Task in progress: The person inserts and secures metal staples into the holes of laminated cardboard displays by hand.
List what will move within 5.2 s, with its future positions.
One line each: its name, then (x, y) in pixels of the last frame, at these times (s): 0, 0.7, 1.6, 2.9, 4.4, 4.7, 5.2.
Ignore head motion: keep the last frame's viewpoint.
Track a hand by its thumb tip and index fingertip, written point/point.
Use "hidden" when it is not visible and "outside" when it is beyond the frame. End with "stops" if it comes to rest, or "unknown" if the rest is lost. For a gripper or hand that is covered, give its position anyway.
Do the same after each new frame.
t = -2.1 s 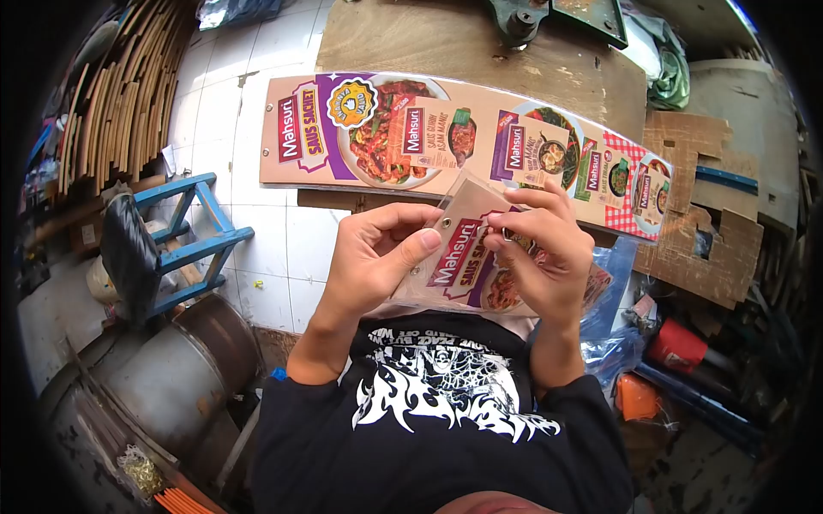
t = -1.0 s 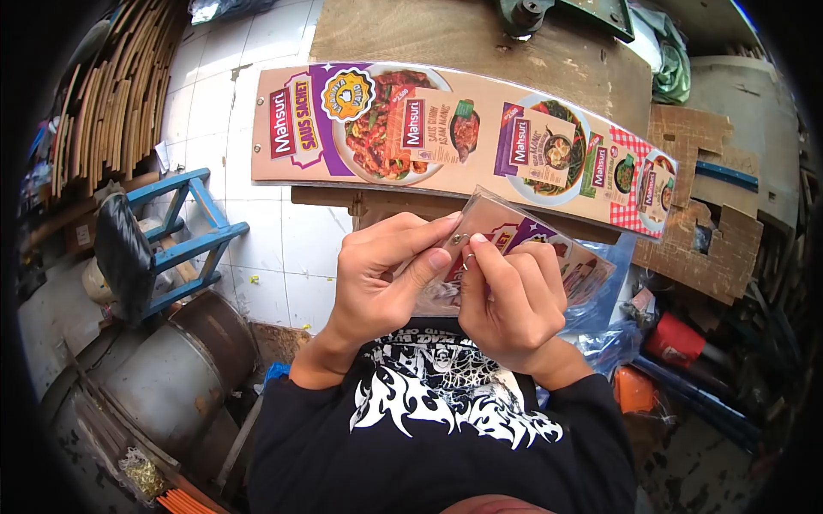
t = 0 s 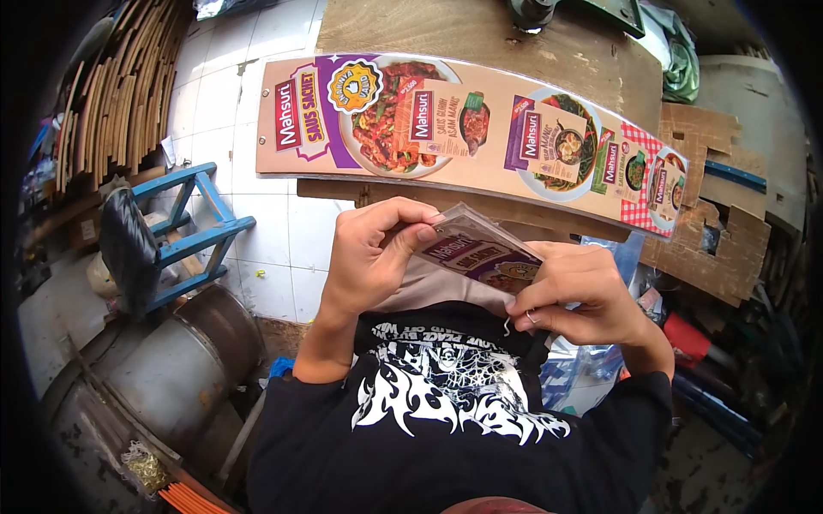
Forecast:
laminated Mahsuri cardboard display: (486, 254) (452, 300) (456, 296) (435, 341) (449, 338) (445, 330) (425, 342)
bent metal wire staple: (518, 320) (454, 320) (450, 307) (455, 311) (434, 243) (440, 240) (418, 261)
left hand: (432, 227)/(431, 221) (414, 305)/(419, 299) (415, 306)/(417, 295) (394, 329)/(397, 312) (359, 313)/(357, 307) (361, 305)/(363, 294) (371, 263)/(370, 253)
right hand: (521, 321)/(520, 306) (439, 317)/(449, 306) (439, 299)/(450, 296) (440, 311)/(447, 305) (437, 251)/(435, 246) (438, 251)/(435, 246) (424, 270)/(422, 263)

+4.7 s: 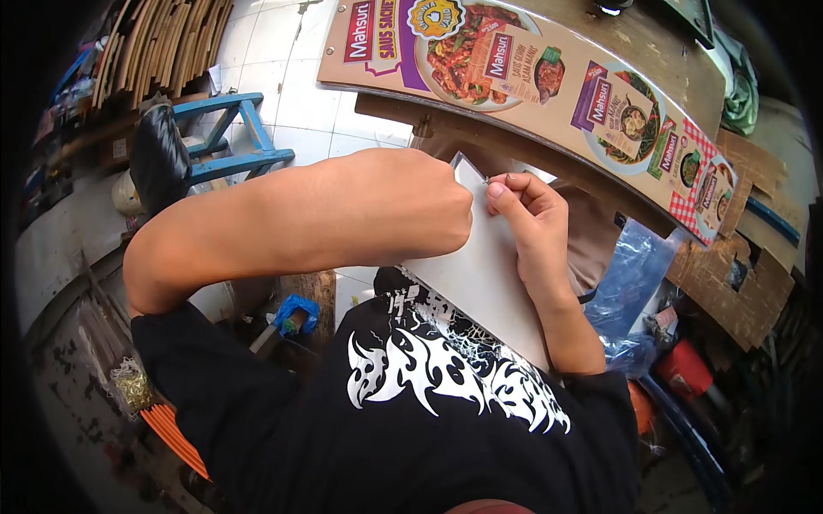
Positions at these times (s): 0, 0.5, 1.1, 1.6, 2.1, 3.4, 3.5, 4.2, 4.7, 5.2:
laminated Mahsuri cardboard display: (486, 270) (463, 278) (473, 264) (476, 260) (492, 248) (509, 243) (512, 243) (514, 241) (538, 240) (563, 252)
bent metal wire staple: (496, 179) (472, 193) (507, 180) (532, 185) (494, 257) (499, 265) (497, 270) (509, 270) (531, 294) (581, 298)
left hand: (405, 223)/(410, 212) (425, 182)/(425, 171) (371, 196)/(431, 178) (428, 252)/(438, 237) (450, 269)/(464, 238) (468, 272)/(480, 243) (469, 273)/(487, 246) (470, 280)/(493, 221) (481, 304)/(503, 264) (540, 315)/(553, 270)
right hand: (494, 188)/(490, 185) (477, 203)/(475, 197) (504, 188)/(501, 183) (514, 193)/(517, 182) (475, 255)/(493, 242) (487, 261)/(502, 249) (492, 263)/(504, 254) (506, 268)/(516, 251) (523, 283)/(535, 268) (550, 278)/(571, 263)

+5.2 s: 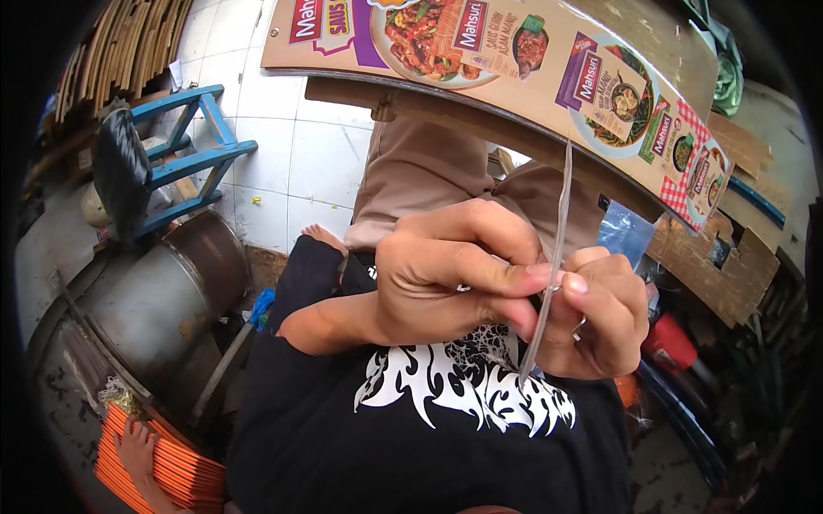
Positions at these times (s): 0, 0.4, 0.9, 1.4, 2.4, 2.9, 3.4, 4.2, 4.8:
laminated Mahsuri cardboard display: (556, 263) (650, 288) (648, 285) (626, 267) (529, 246) (535, 235) (540, 229) (540, 244) (543, 245)
bent metal wire staple: (576, 319) (685, 244) (682, 216) (686, 243) (544, 267) (543, 269) (530, 269) (579, 259) (577, 258)
left hand: (528, 339)/(543, 289) (630, 299)/(657, 268) (629, 247)/(660, 237) (611, 253)/(629, 244) (452, 259)/(478, 231) (481, 271)/(502, 230) (494, 263)/(510, 232) (504, 266)/(506, 238) (521, 262)/(510, 233)
right hand: (539, 291)/(565, 279) (684, 264)/(679, 228) (686, 230)/(678, 188) (674, 267)/(682, 221) (527, 262)/(550, 243) (513, 265)/(551, 249) (522, 258)/(555, 245) (549, 255)/(579, 240) (549, 255)/(582, 238)

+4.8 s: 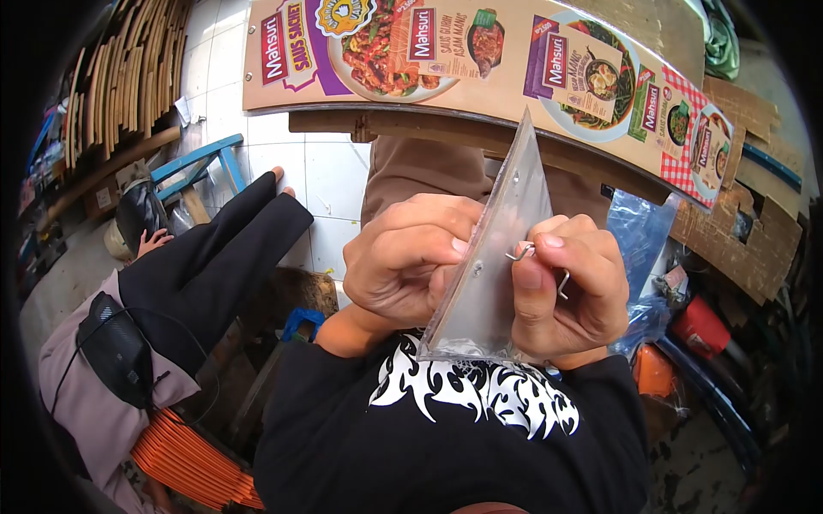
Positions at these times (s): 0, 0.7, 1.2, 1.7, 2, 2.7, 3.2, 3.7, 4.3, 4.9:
laminated Mahsuri cardboard display: (495, 251) (483, 237) (483, 236) (578, 332) (571, 228) (493, 204) (500, 194) (503, 194) (506, 201) (507, 215)
bent metal wire staple: (536, 260) (490, 277) (494, 274) (639, 205) (681, 226) (504, 216) (497, 227) (496, 227) (505, 245) (492, 251)
left hand: (474, 270)/(458, 243) (427, 288)/(434, 239) (429, 284)/(437, 250) (512, 271)/(518, 230) (503, 147)/(493, 128) (446, 223)/(451, 168) (445, 248)/(462, 180) (449, 251)/(464, 184) unknown
right hand: (509, 260)/(536, 238) (473, 271)/(492, 256) (478, 268)/(485, 248) (638, 219)/(623, 200) (675, 238)/(672, 213) (477, 206)/(498, 184) (477, 222)/(495, 207) (491, 224)/(502, 200) (496, 233)/(501, 206) (494, 247)/(496, 229)

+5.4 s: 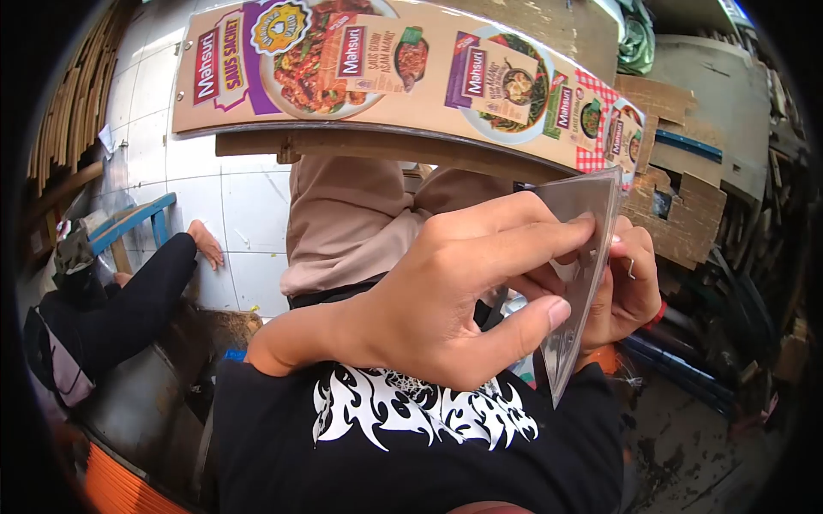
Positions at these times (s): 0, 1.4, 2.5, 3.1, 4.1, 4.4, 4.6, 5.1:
laminated Mahsuri cardboard display: (572, 263) (530, 309) (447, 267) (448, 270) (456, 268) (502, 329) (502, 326) (477, 290)
bent metal wire staple: (628, 263) (562, 295) (393, 325) (394, 334) (556, 224) (568, 219) (574, 210) (562, 194)
left hand: (548, 314)/(588, 224) (520, 299)/(521, 284) (338, 323)/(364, 279) (345, 339)/(367, 288) (361, 255)/(373, 202) (467, 272)/(487, 217) (468, 270)/(491, 218) (331, 151)/(360, 152)
right hand: (576, 259)/(597, 236) (539, 297)/(558, 275) (392, 315)/(394, 303) (392, 327)/(392, 316) (542, 244)/(549, 211) (566, 247)/(547, 215) (564, 242)/(543, 207) (555, 211)/(545, 180)

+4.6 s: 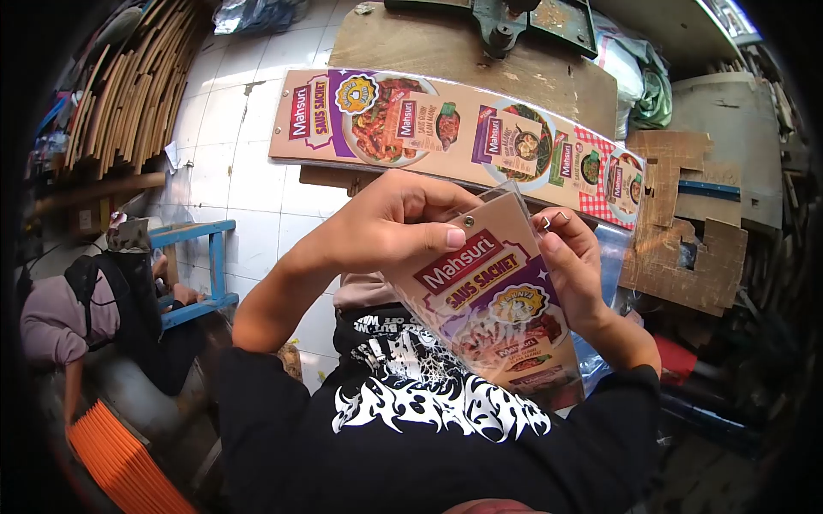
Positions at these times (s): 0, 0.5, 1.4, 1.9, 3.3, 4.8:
laminated Mahsuri cardboard display: (499, 298) (489, 291) (458, 350) (439, 357) (463, 306) (454, 317)
bent metal wire staple: (550, 220) (550, 217) (495, 283) (449, 334) (506, 252) (455, 286)
left hand: (468, 240)/(488, 220) (395, 178)/(411, 182) (426, 296)/(425, 280) (403, 338)/(420, 306) (433, 287)/(440, 269) (431, 294)/(432, 276)
right hand: (544, 242)/(530, 221) (545, 229)/(538, 209) (484, 303)/(480, 267) (433, 329)/(442, 309) (474, 263)/(483, 246) (448, 286)/(448, 267)

